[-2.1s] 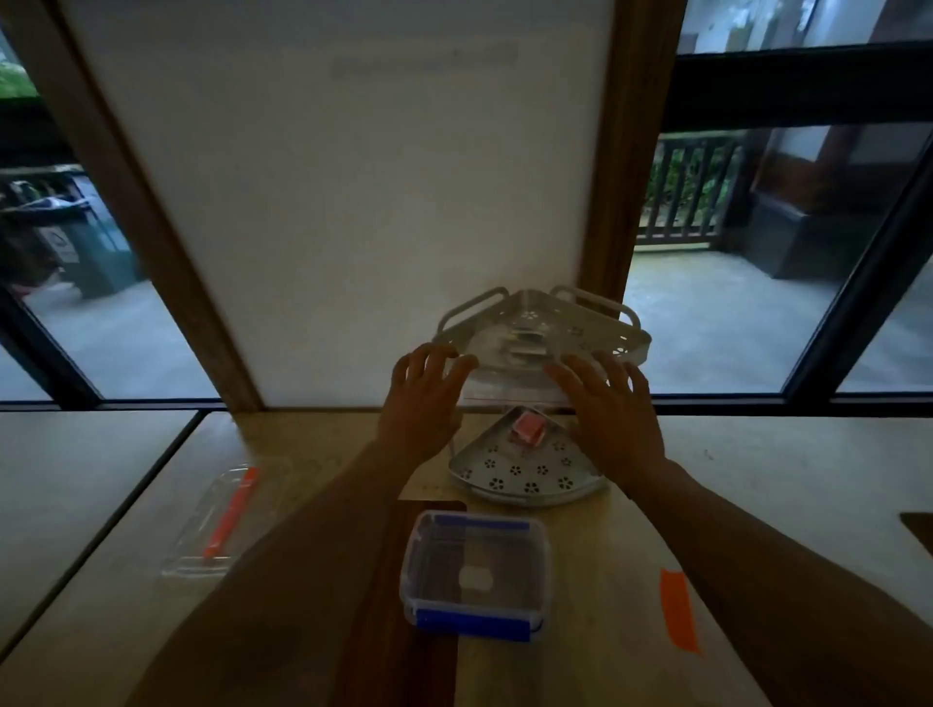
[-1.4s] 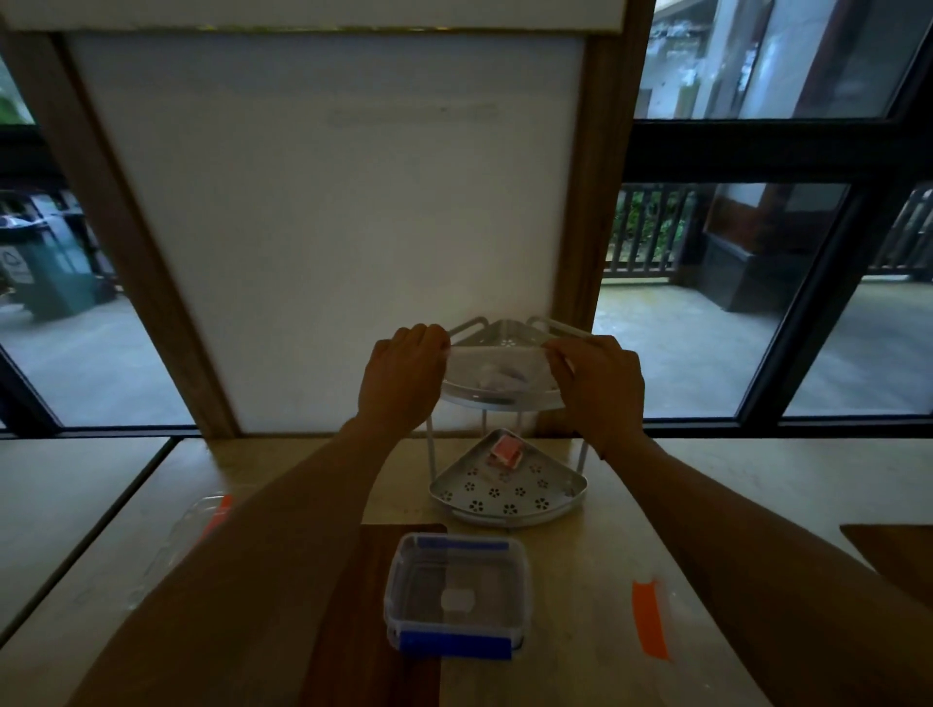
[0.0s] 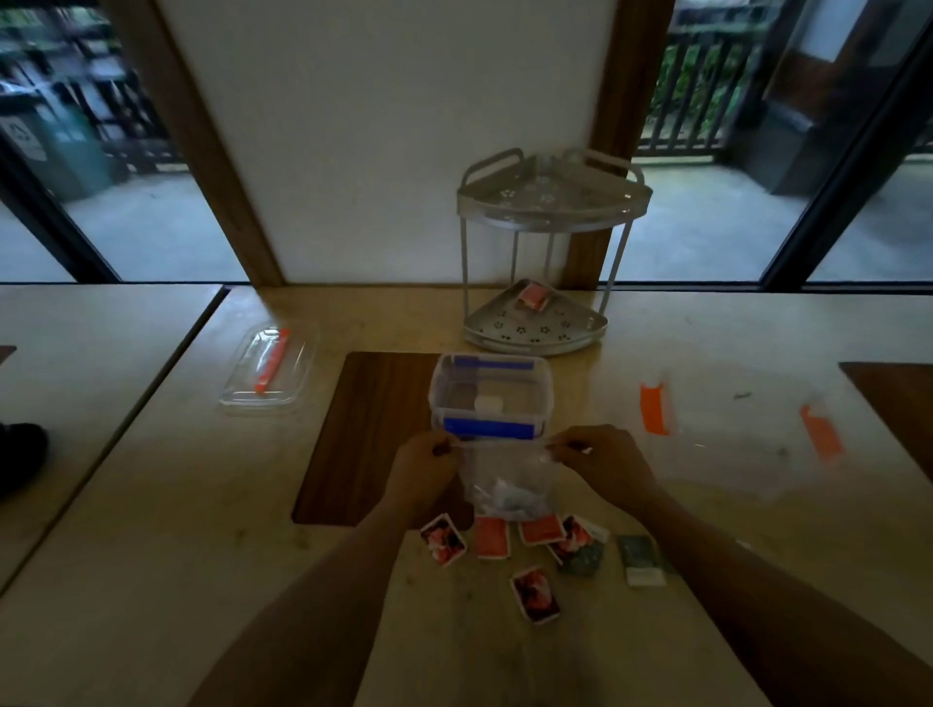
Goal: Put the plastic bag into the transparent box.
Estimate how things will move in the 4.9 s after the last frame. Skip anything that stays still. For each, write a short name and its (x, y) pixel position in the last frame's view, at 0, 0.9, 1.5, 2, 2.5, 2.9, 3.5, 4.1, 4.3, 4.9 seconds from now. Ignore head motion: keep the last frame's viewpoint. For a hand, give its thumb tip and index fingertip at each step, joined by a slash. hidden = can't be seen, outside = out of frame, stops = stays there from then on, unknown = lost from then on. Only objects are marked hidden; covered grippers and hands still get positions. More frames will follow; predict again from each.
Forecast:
clear plastic bag: (506, 478) (516, 471) (517, 474) (519, 474) (525, 464) (510, 458) (506, 394) (478, 363) (460, 365) (447, 383)
bunch of green and white packets: (507, 499) (517, 489) (513, 489) (517, 489) (525, 486) (507, 483) (508, 429) (462, 401) (437, 404) (457, 393)
left hand: (461, 456)/(466, 455) (510, 423)/(508, 431) (516, 439)/(511, 448) (514, 434)/(506, 445) (493, 433)/(481, 420) (512, 406)/(508, 418) (454, 405)/(463, 414) (441, 410)/(446, 408) (415, 399)/(415, 404) (400, 371)/(400, 374)
right hand: (553, 447)/(548, 445) (527, 438)/(534, 423) (527, 442)/(530, 453) (524, 433)/(530, 450) (570, 419)/(585, 431) (527, 395)/(528, 388) (499, 344)/(500, 352) (518, 305)/(519, 310) (512, 319)/(515, 329) (508, 369)/(513, 377)

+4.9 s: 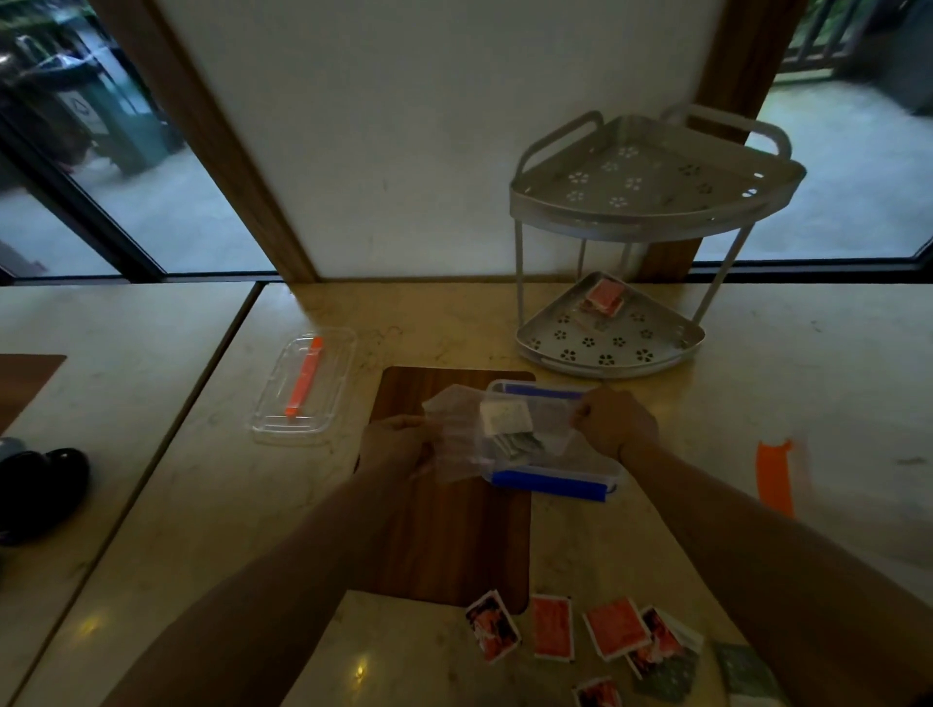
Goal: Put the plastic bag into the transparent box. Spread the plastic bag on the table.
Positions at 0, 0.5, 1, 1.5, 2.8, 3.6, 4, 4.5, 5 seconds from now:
clear plastic bag: (496, 433) (507, 409) (503, 404) (509, 432) hidden hidden outside outside outside
bunch of green and white packets: (509, 429) (536, 428) (547, 436) (555, 427) stops
left hand: (437, 426)/(437, 431) (462, 379)/(460, 384) (455, 378)/(448, 381) (449, 454)/(447, 450) outside outside outside outside outside
right hand: (573, 411)/(579, 418) (575, 414)/(577, 429) (569, 408)/(576, 420) (603, 389)/(604, 388) outside outside outside outside outside

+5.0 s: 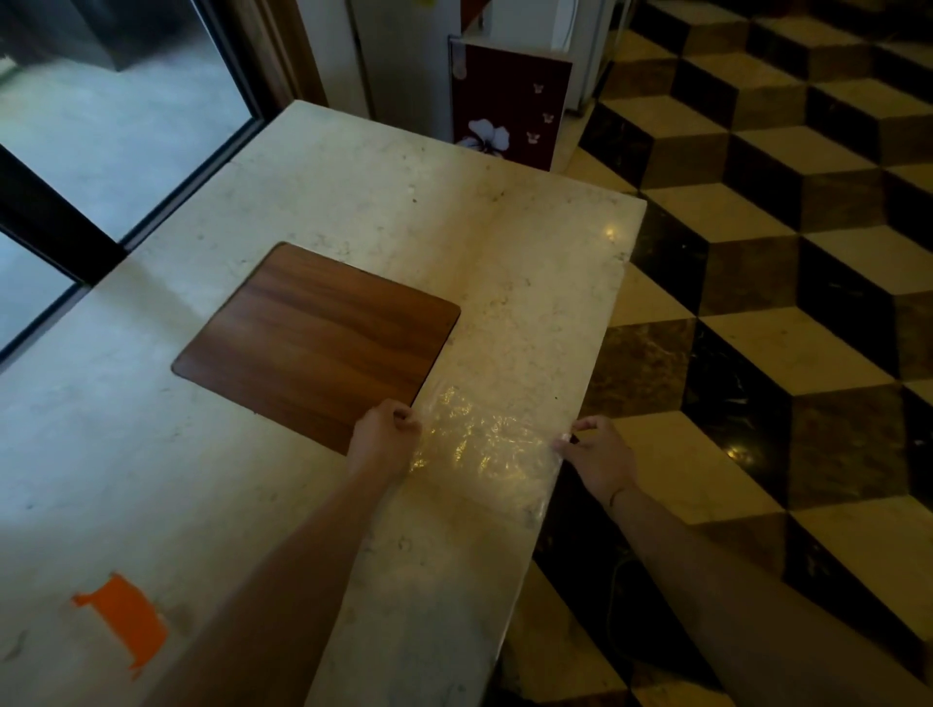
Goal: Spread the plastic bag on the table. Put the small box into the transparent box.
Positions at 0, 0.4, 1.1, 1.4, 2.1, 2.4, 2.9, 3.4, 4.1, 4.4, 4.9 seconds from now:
clear plastic bag: (484, 449) (506, 482) (506, 482) (506, 482) hidden hidden hidden hidden hidden hidden hidden
left hand: (411, 420)/(410, 414) (400, 428)/(380, 401) (116, 671)/(29, 620) outside outside outside outside outside outside outside outside
right hand: (553, 437)/(573, 426) (550, 420)/(577, 392) (327, 516)/(345, 421) outside/(111, 578) outside outside outside outside outside outside outside

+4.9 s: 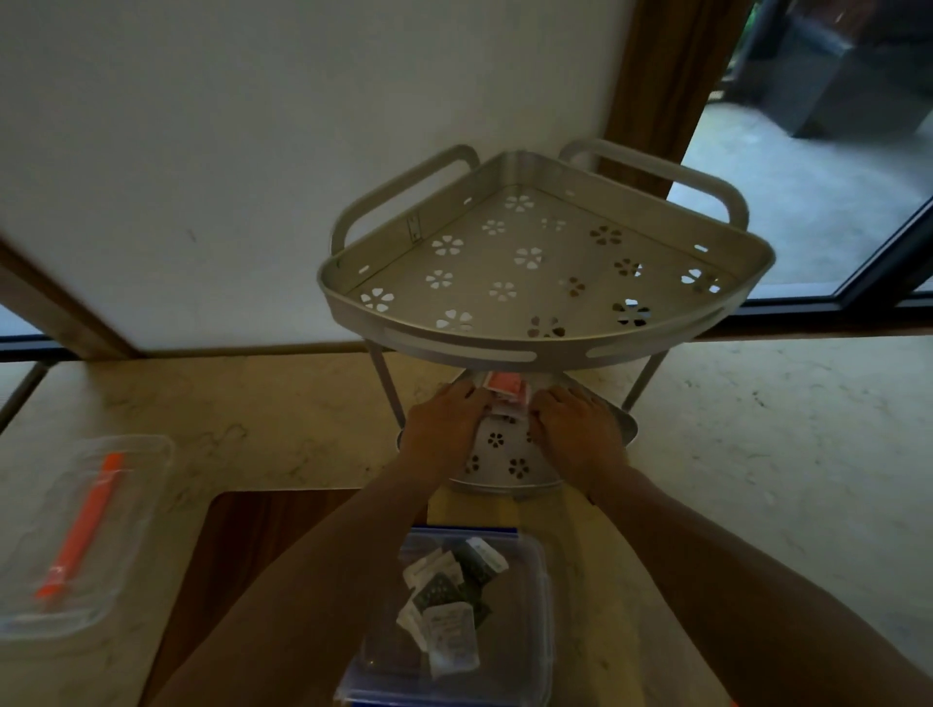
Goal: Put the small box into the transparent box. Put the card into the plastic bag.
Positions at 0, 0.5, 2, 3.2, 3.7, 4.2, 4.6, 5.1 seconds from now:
clear plastic bag: (504, 394) (506, 464) outside outside outside outside outside outside
bunch of small red cards: (504, 385) (496, 476) outside outside outside outside outside outside
left hand: (481, 409)/(481, 406) (484, 448)/(490, 416) outside outside outside outside outside outside
right hand: (535, 414)/(538, 413) (550, 440)/(556, 431) outside outside outside outside outside outside

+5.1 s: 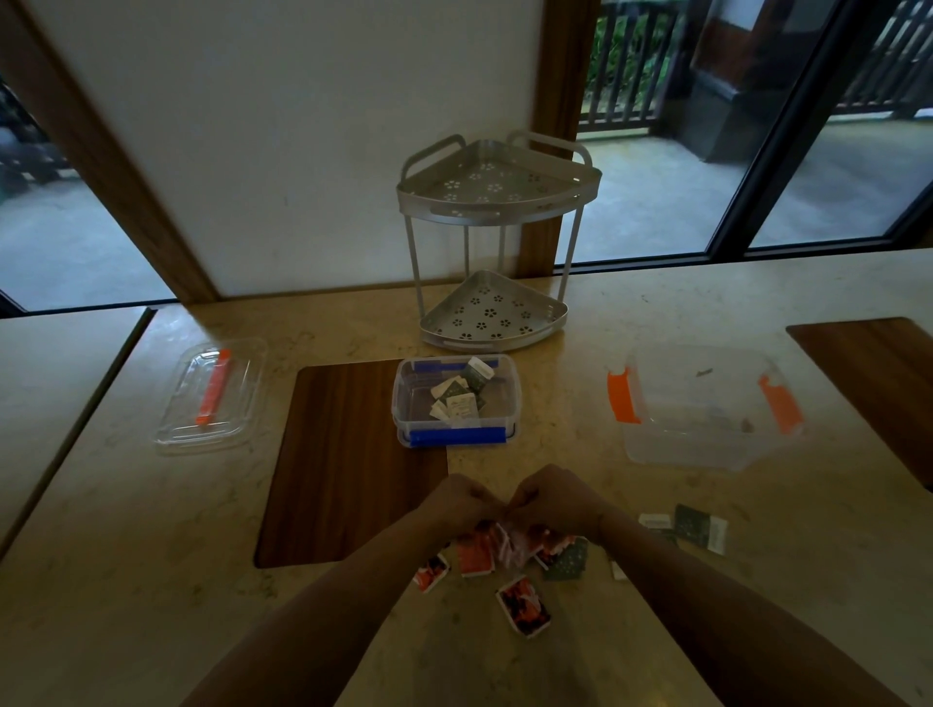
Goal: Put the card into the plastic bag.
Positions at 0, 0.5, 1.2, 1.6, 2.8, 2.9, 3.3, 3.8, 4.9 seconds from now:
clear plastic bag: (512, 541) (511, 540) (522, 533) (521, 535) (497, 536) (498, 536) (500, 545) (498, 551) (509, 522)
left hand: (504, 503)/(499, 512) (500, 504)/(499, 509) (505, 506)/(506, 512) (520, 492)/(507, 509) (494, 513)/(495, 521) (494, 510)/(493, 519) (489, 525)/(494, 531) (486, 532)/(491, 539) (495, 495)/(488, 510)
right hand: (508, 513)/(510, 512) (508, 507)/(510, 511) (528, 498)/(532, 503) (514, 503)/(519, 500) (500, 507)/(503, 523) (496, 501)/(501, 519) (500, 525)/(503, 530) (498, 527)/(493, 533) (532, 496)/(541, 491)

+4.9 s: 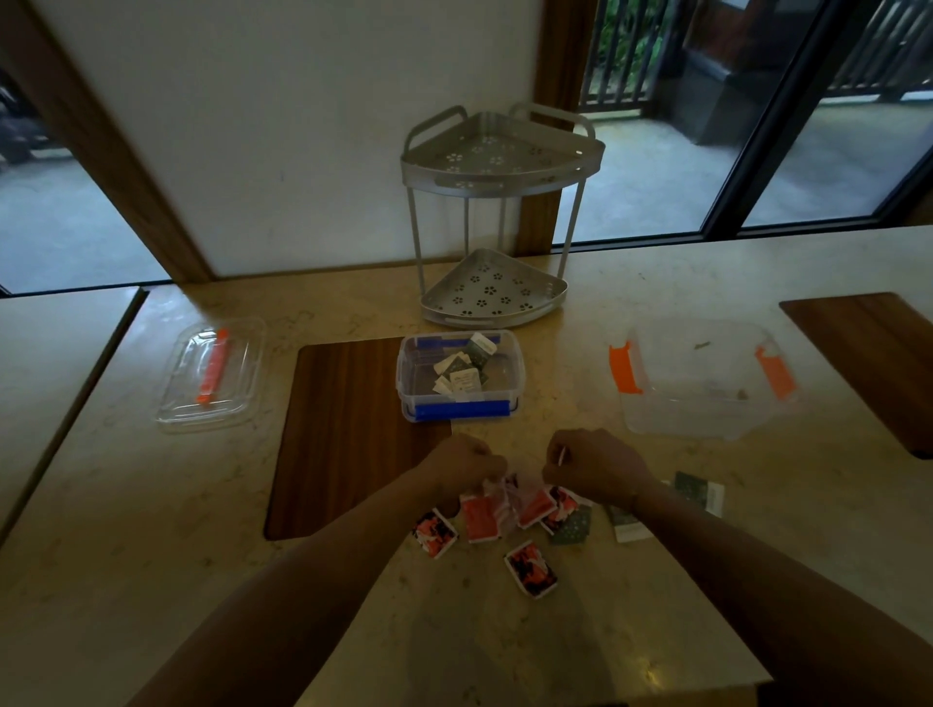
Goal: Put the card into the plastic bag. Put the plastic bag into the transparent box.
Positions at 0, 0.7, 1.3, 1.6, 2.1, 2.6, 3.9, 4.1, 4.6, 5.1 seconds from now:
clear plastic bag: (518, 488) (587, 402) (675, 352) (696, 355) (689, 362) (690, 358) (731, 350) (760, 368) (872, 486) outside
bunch of small red cards: (513, 500) (572, 417) (634, 368) (651, 370) (644, 378) (646, 374) (688, 392) stops
left hand: (503, 463)/(497, 477) (559, 391)/(556, 413) (647, 369)/(633, 370) (672, 363)/(657, 362) (669, 352)/(659, 347) (681, 332)/(671, 320) (707, 372)/(686, 351) (762, 357)/(726, 325) (897, 424)/(893, 429) outside
right hand: (540, 463)/(548, 458) (597, 368)/(591, 372) (710, 319)/(701, 325) (732, 334)/(727, 339) (711, 364)/(712, 376) (705, 372)/(702, 386) (782, 327)/(775, 322) (808, 342)/(803, 332) (912, 438)/(905, 425) outside

